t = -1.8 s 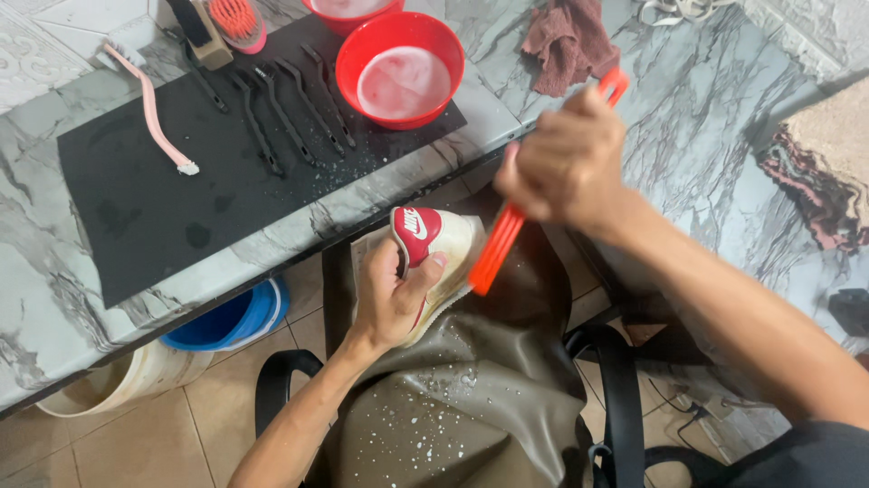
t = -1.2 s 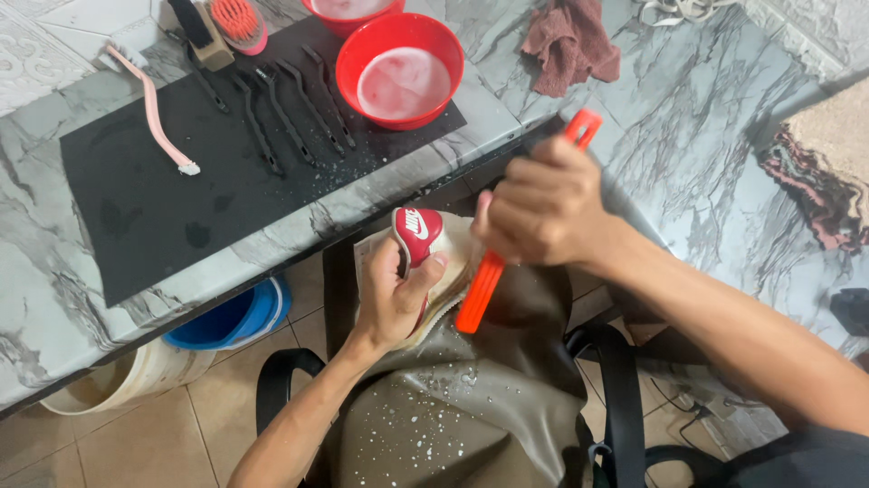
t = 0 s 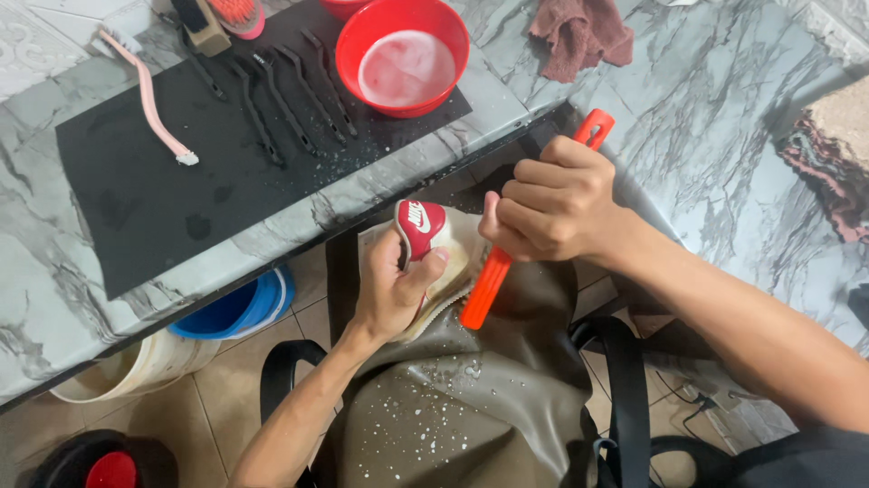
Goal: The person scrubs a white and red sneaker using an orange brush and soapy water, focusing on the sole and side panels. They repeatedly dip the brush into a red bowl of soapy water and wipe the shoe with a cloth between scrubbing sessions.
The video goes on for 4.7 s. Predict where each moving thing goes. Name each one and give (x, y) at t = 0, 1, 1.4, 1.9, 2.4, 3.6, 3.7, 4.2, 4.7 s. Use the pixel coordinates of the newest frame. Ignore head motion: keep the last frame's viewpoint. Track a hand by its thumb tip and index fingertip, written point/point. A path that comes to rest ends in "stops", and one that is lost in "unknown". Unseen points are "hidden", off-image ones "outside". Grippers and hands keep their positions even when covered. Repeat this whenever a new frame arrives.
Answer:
long-handled orange brush: (534, 220) (542, 205) (559, 167) (565, 165) (552, 181) (567, 163) (570, 167) (587, 133) (549, 192)
left hand: (447, 259)/(422, 271) (446, 268)/(439, 259) (434, 268)/(425, 265) (431, 266)/(422, 266) (440, 265)/(432, 257) (428, 234)/(421, 238) (430, 235)/(420, 241) (427, 244)/(417, 248) (432, 254)/(418, 266)
right hand: (490, 199)/(540, 233) (508, 174)/(546, 212) (541, 137)/(560, 180) (544, 128)/(574, 178) (532, 145)/(558, 193) (542, 139)/(560, 180) (545, 136)/(565, 184) (572, 101)/(581, 150) (518, 158)/(549, 205)

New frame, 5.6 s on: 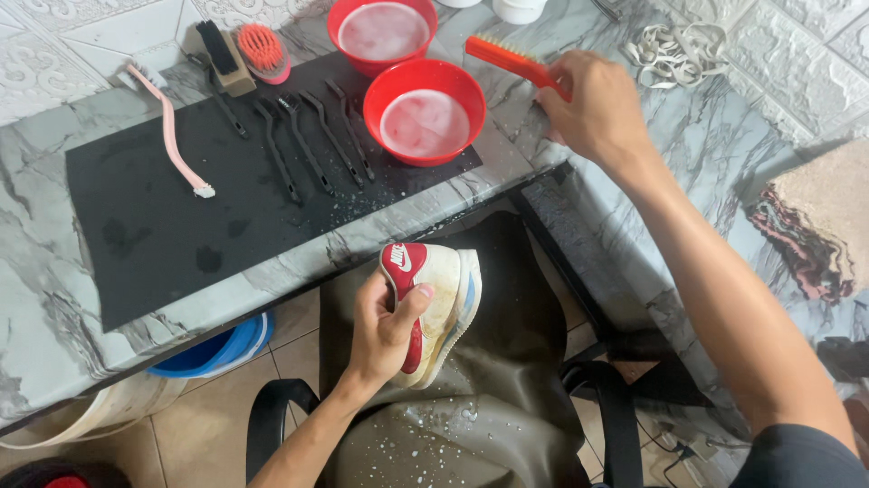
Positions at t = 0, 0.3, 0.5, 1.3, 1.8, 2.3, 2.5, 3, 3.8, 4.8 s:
white and red sneaker: (434, 306) (429, 310) (437, 313) (445, 310) (432, 305) (427, 297) (446, 310) (445, 317) (412, 310) (479, 308)
long-handled orange brush: (540, 75) (508, 96) (493, 81) (485, 142) stops
dusty pink cloth: (554, 125) (554, 125) (554, 125) (524, 112) (572, 267) (505, 276) (537, 258) (561, 275) (512, 309) (618, 332)
left hand: (428, 296)/(424, 301) (424, 298)/(419, 305) (431, 299)/(429, 304) (436, 295)/(431, 304) (426, 295)/(424, 290) (445, 309)/(431, 306) (448, 331)/(435, 337) (441, 334)/(431, 328) (371, 293)/(390, 259) (511, 360)/(496, 365)
right hand: (550, 101)/(552, 95) (502, 114)/(511, 109) (485, 95)/(499, 99) (533, 142)/(501, 122) (610, 258)/(579, 221) (493, 294)/(497, 298) (537, 269)/(532, 284) (529, 291)/(513, 300) (503, 316)/(493, 311) (553, 363)/(568, 362)

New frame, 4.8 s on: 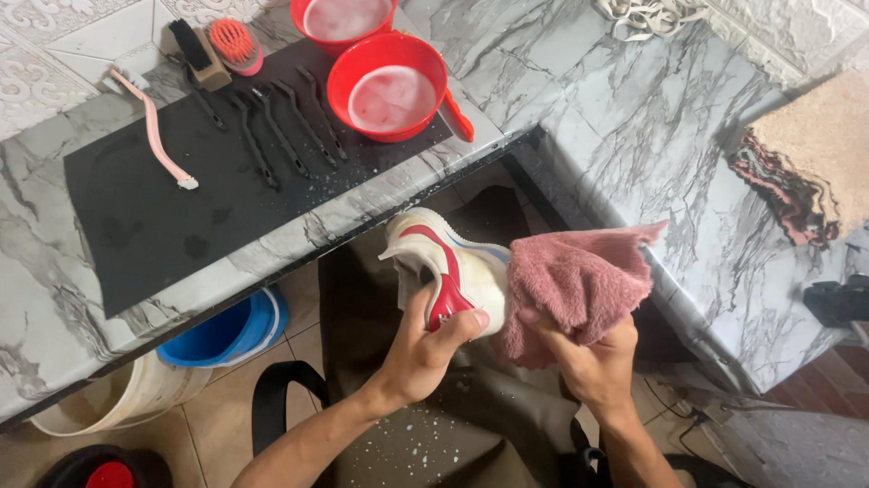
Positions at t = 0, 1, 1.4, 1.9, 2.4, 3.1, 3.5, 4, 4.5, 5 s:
white and red sneaker: (448, 274) (470, 282) (489, 280) (435, 202) (432, 176) (418, 179) (421, 189) (406, 175) (407, 230) (415, 269)
dusty pink cloth: (577, 285) (551, 317) (563, 347) (537, 285) (518, 258) (506, 224) (565, 248) (493, 311) (611, 64) (587, 95)
left hand: (481, 322)/(468, 327) (493, 368)/(470, 362) (494, 425)/(461, 407) (493, 349)/(463, 340) (459, 314)/(434, 321) (440, 318)/(412, 323) (424, 310)/(402, 309) (425, 294)/(405, 283) (376, 300)/(395, 231) (347, 237)/(404, 227)
right hand: (531, 326)/(546, 323) (543, 286)/(549, 302) (565, 347)/(542, 322) (514, 284)/(517, 301) (477, 249)/(528, 213) (453, 214)/(484, 245) (550, 238)/(544, 243) (491, 340)/(474, 321) (593, 102)/(625, 149) (484, 315)/(460, 217)

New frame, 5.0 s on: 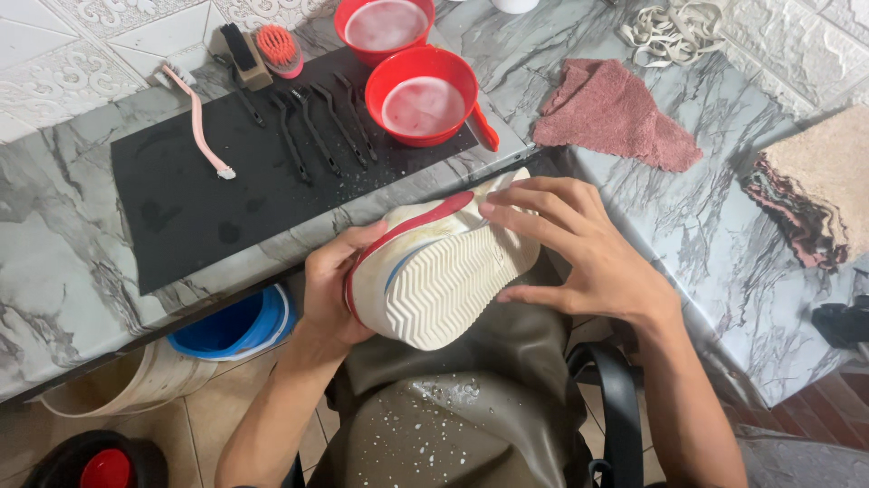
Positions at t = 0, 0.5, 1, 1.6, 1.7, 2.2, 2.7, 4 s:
white and red sneaker: (441, 264) (451, 245) (472, 255) (451, 275) (451, 273) (419, 273) (398, 257) (372, 237)
long-handled orange brush: (479, 122) (479, 122) (479, 122) (479, 122) (479, 122) (479, 122) (482, 126) (429, 4)
left hand: (380, 231)/(432, 225) (460, 290)/(451, 214) (406, 275)/(427, 282) (395, 381)/(476, 346) (398, 383)/(478, 342) (436, 275)/(400, 207) (381, 236)/(381, 191) (350, 225)/(369, 202)
right hand: (503, 312)/(488, 218) (479, 312)/(480, 257) (513, 271)/(484, 243) (497, 297)/(475, 276) (496, 294)/(477, 273) (450, 290)/(447, 277) (487, 120)/(501, 108) outside/(451, 6)

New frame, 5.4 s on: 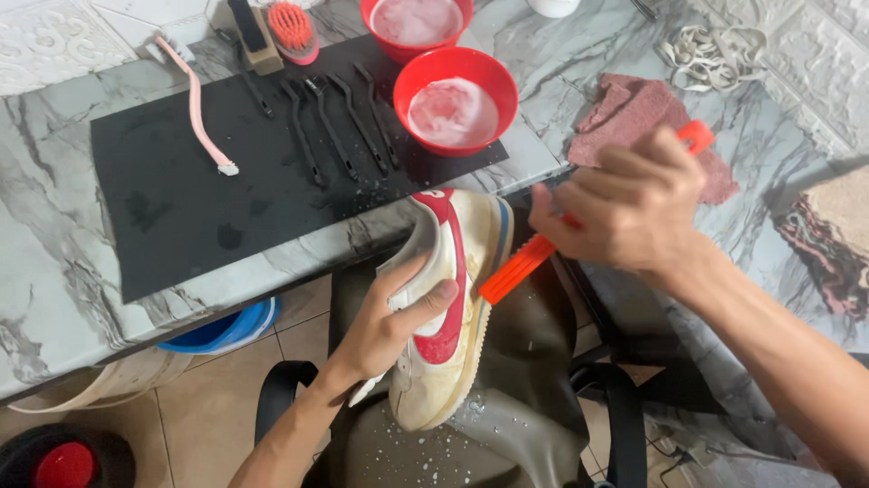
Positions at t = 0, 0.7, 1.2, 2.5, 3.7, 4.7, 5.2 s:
white and red sneaker: (448, 305) (467, 343) (470, 330) (464, 308) (446, 307) (418, 265) (415, 268)
long-handled orange brush: (592, 214) (615, 205) (603, 214) (572, 250) (563, 235) outside (498, 52)
left hand: (456, 290)/(475, 265) (498, 317)/(509, 324) (504, 297)/(514, 306) (486, 268)/(502, 276) (454, 284)/(472, 276) (420, 254)/(443, 258) (411, 256)/(431, 238)
right hand: (545, 185)/(595, 232) (591, 182)/(616, 213) (581, 190)/(605, 219) (544, 225)/(568, 255) (536, 206)/(566, 245) (475, 7)/(473, 2) (514, 64)/(517, 55)

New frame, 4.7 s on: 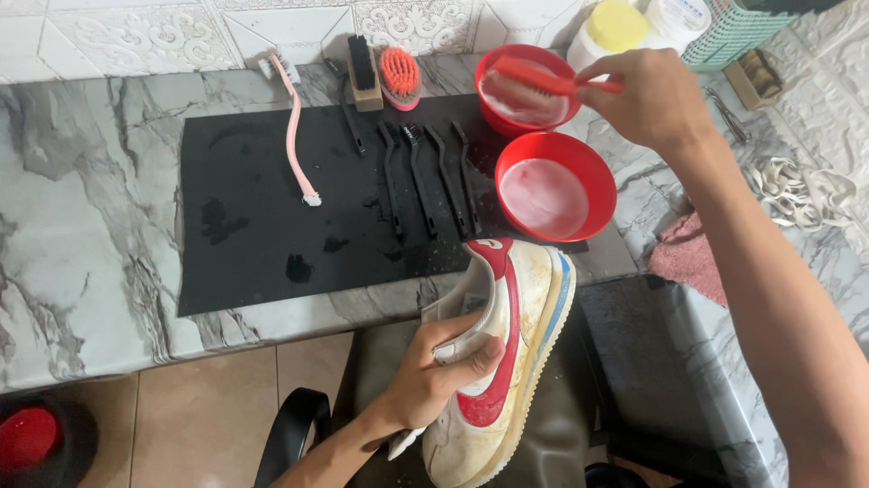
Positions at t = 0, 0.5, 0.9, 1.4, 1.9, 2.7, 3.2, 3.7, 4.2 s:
white and red sneaker: (496, 355) (486, 353) (483, 356) (508, 398) (515, 438) (542, 410) (533, 398) (522, 384) (565, 393)
long-handled orange brush: (577, 85) (607, 153) (608, 182) (689, 296) (679, 348) (641, 382) (661, 382) (673, 353) (685, 341)
left hand: (505, 349)/(520, 352) (488, 343)/(504, 322) (479, 339)/(503, 313) (527, 401)/(539, 385) (542, 441)/(533, 449) (574, 395)/(571, 415) (558, 375)/(569, 369) (545, 358)/(555, 340) (587, 376)/(593, 385)
right hand: (584, 99)/(582, 93) (620, 168)/(623, 158) (624, 208)/(617, 181) (665, 268)/(687, 320) (647, 320)/(670, 366) (610, 373)/(628, 395) (624, 356)/(651, 395) (661, 330)/(662, 365) (657, 322)/(673, 347)

